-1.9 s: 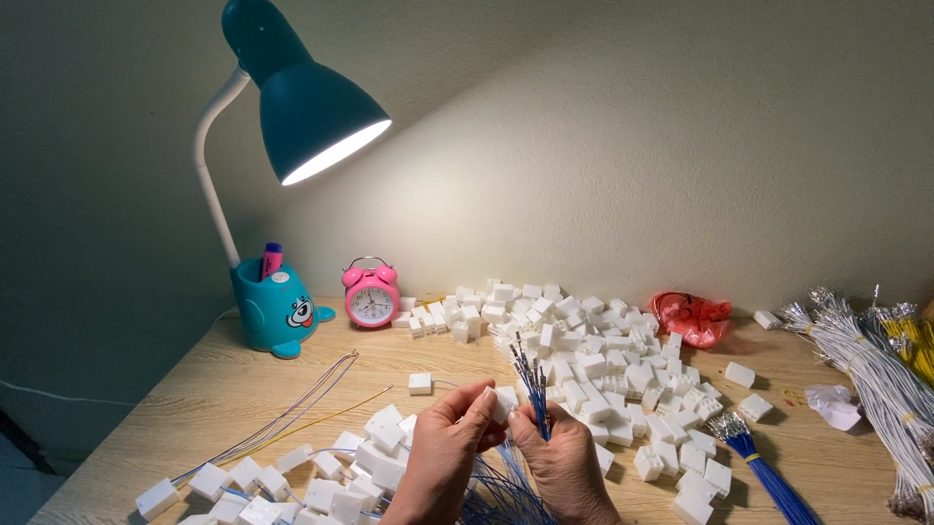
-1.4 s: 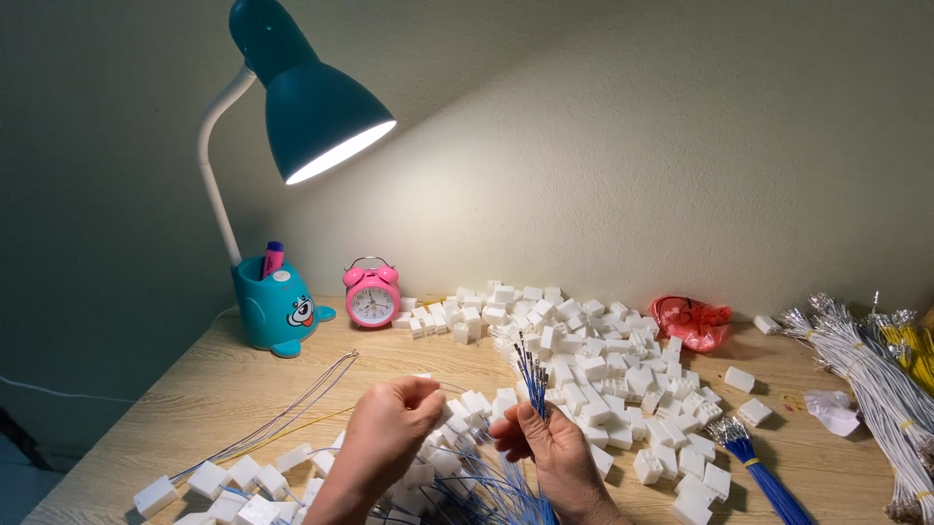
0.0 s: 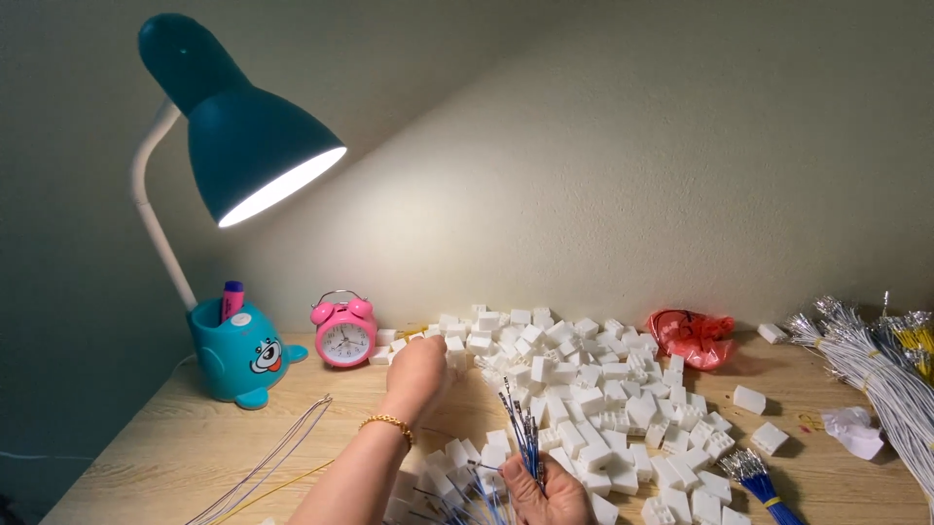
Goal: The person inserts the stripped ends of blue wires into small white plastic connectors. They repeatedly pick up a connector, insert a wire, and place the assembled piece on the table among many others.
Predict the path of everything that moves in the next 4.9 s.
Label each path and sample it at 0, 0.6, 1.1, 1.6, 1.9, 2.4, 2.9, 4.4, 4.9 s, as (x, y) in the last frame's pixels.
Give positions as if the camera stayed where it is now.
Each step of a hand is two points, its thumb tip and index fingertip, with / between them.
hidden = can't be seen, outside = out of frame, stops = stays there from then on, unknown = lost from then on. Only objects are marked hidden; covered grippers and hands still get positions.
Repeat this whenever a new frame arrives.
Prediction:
handful of blue wires with metal tips: (527, 442) (525, 437) (532, 440) (529, 447) (529, 447) (532, 448) (530, 452) (489, 464) (505, 462)
white plastic connector: hidden (425, 377) (440, 460) (441, 454) (445, 455) (458, 459) (466, 468) hidden hidden
left hand: (452, 374)/(437, 366) (424, 368)/(436, 358) (433, 458)/(448, 417) (435, 463)/(434, 424) (439, 463)/(441, 419) (456, 470)/(454, 425) (462, 468)/(460, 437) (442, 455)/(442, 427) (443, 451)/(455, 454)
right hand: (510, 457)/(506, 474) (502, 468)/(506, 462) (504, 467)/(506, 467) (497, 478)/(501, 483) (497, 479)/(503, 486) (501, 475)/(504, 487) (501, 480)/(511, 496) (485, 497)/(471, 509) (488, 483)/(483, 486)

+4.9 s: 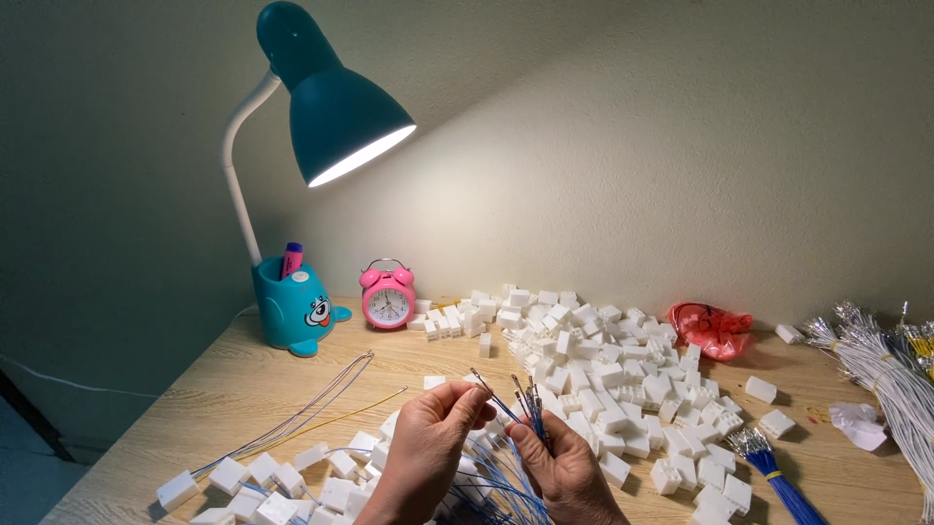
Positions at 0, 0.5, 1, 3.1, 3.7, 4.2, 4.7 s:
handful of blue wires with metal tips: (533, 414) (538, 411) (543, 408) (562, 401) (560, 404) (557, 403) (550, 408)
white plastic connector: hidden hidden hidden (479, 372) (477, 381) (462, 343) (478, 406)
left hand: (484, 391)/(493, 396) (494, 384)/(496, 407) (503, 396)/(505, 412) (362, 197)/(363, 170) (467, 392)/(494, 380) (460, 352)/(465, 330) (476, 406)/(469, 392)
right hand: (516, 431)/(511, 433) (526, 423)/(508, 425) (523, 423)/(516, 425) (542, 408)/(545, 422) (540, 412)/(541, 435) (540, 411)/(549, 440) (526, 421)/(534, 439)

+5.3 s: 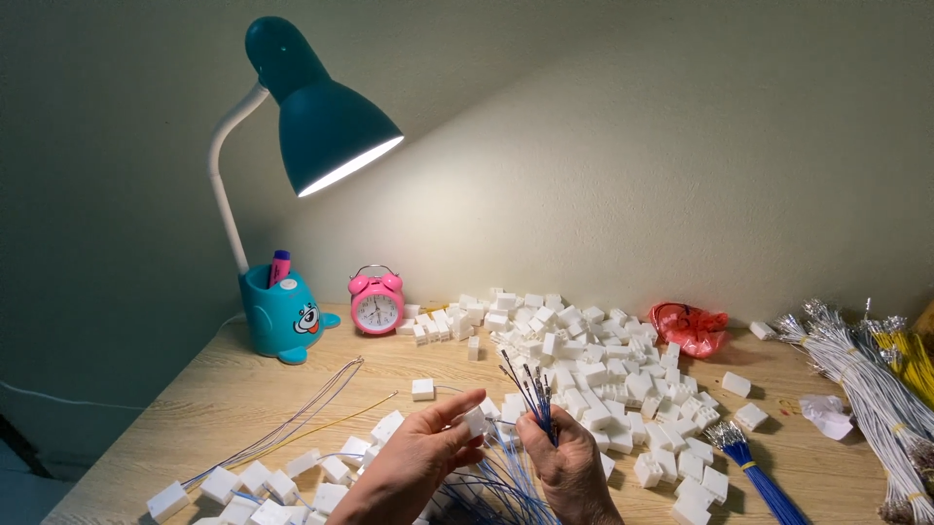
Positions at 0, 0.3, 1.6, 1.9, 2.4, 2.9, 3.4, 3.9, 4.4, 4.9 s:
handful of blue wires with metal tips: (540, 407) (541, 406) (521, 410) (529, 407) (500, 428) (523, 411) (537, 407) (525, 409) (522, 409) (543, 400)
white plastic connector: (473, 421) (472, 422) (476, 424) (432, 431) hidden hidden hidden hidden hidden hidden
left hand: (476, 421)/(485, 394) (473, 418)/(473, 405) (472, 420)/(478, 409) (426, 422)/(438, 413) (462, 391)/(467, 381) (473, 401)/(479, 387) (468, 410)/(466, 382) (480, 412)/(483, 395) (493, 415)/(493, 425) (473, 344)/(462, 323)
right hand: (522, 423)/(523, 437) (522, 420)/(526, 440) (510, 421)/(500, 435) (518, 420)/(502, 431) (493, 444)/(479, 453) (511, 423)/(492, 433) (523, 418)/(502, 417) (514, 423)/(508, 428) (513, 422)/(506, 429) (532, 412)/(525, 418)

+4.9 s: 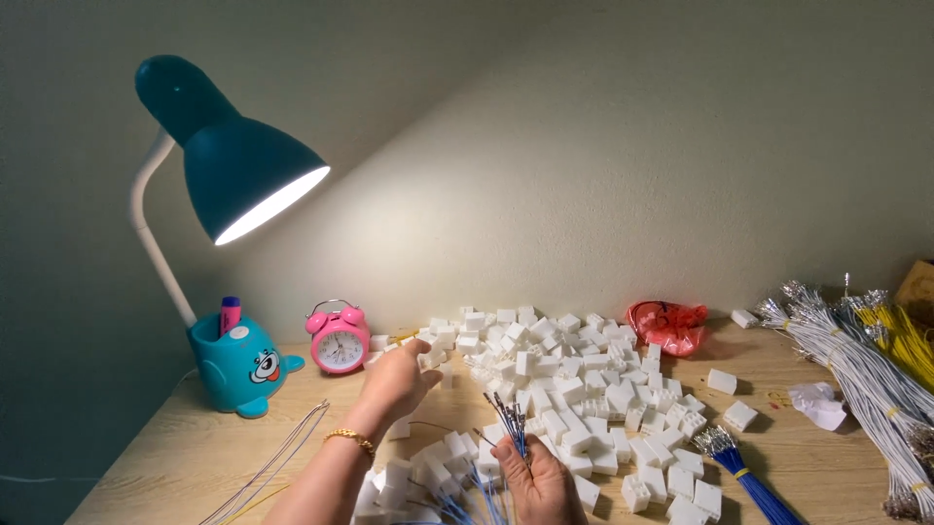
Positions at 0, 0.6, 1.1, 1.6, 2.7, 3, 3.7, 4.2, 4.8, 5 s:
handful of blue wires with metal tips: (515, 429) (515, 427) (505, 437) (500, 446) (491, 464) (488, 448) (467, 463) (484, 459) (446, 453) (469, 432)
white plastic connector: hidden (444, 366) (411, 458) (415, 464) (443, 483) (410, 488) hidden hidden hidden hidden
left hand: (439, 375)/(427, 352) (439, 369)/(436, 358) (400, 472)/(408, 434) (404, 466)/(415, 447) (429, 479)/(440, 461) (398, 482)/(414, 467) (400, 388)/(434, 364) (406, 401)/(446, 387) (365, 472)/(404, 416) (342, 464)/(366, 425)
right hand: (504, 445)/(499, 451) (501, 441)/(491, 447) (480, 458)/(483, 465) (472, 473)/(483, 487) (466, 486)/(477, 500) (477, 466)/(463, 479) (463, 498)/(463, 505) (465, 479)/(461, 492) (429, 474)/(426, 483) (440, 453)/(456, 452)

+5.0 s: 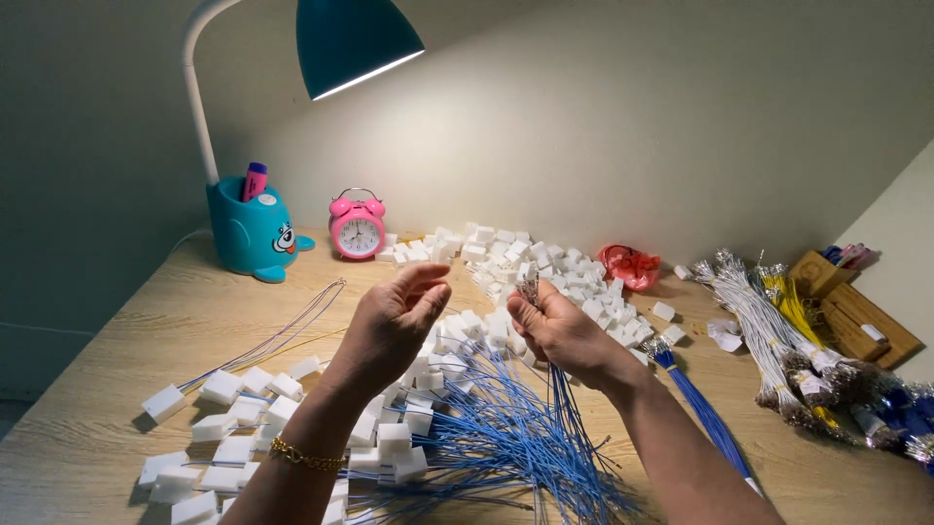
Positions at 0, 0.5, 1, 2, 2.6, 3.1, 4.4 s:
handful of blue wires with metal tips: (528, 292) (482, 308) (623, 320) (565, 285) (505, 312) (494, 323) (503, 316)
left hand: (447, 292)/(456, 272) (469, 303)/(469, 297) (568, 491)/(576, 399) (539, 422)/(536, 368) (485, 314)/(484, 318) (397, 261)/(399, 248) (458, 328)/(452, 306)
right hand: (508, 302)/(511, 308) (467, 317)/(468, 337) (609, 323)/(585, 331) (552, 284)/(527, 292) (488, 317)/(493, 326) (485, 331)/(483, 339) (487, 324)/(490, 331)

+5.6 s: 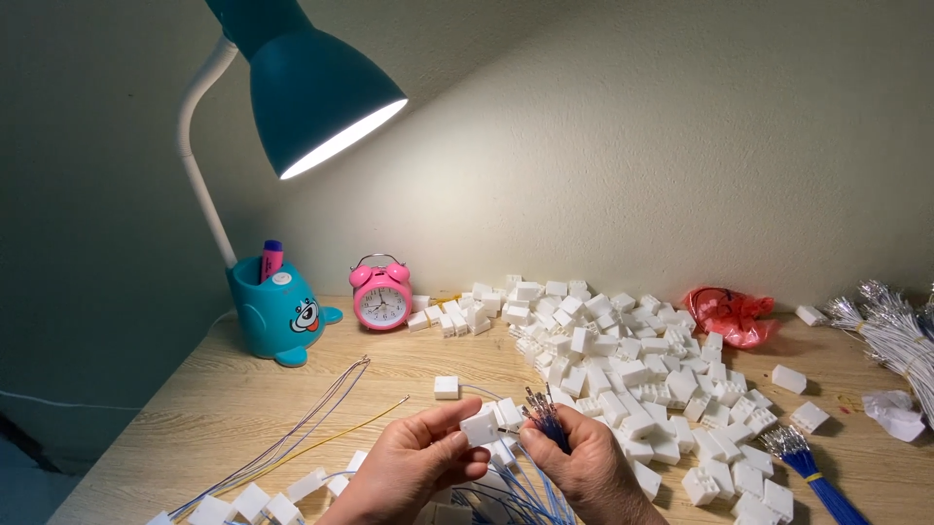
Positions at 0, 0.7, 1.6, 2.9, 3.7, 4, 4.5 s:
handful of blue wires with metal tips: (547, 421) (541, 426) (545, 422) (537, 430) (534, 420) (529, 420) (512, 432)
left hand: (470, 437)/(481, 406) (470, 419)/(474, 407) (473, 420)/(466, 427) (486, 437)/(489, 412) (481, 433)/(480, 410) (484, 436)/(483, 413) (491, 436)/(487, 421)
right hand: (525, 433)/(528, 443) (518, 440)/(522, 447) (521, 434)/(529, 445) (516, 443)/(539, 461) (516, 434)/(524, 449) (512, 435)/(527, 456) (500, 449)/(492, 444)

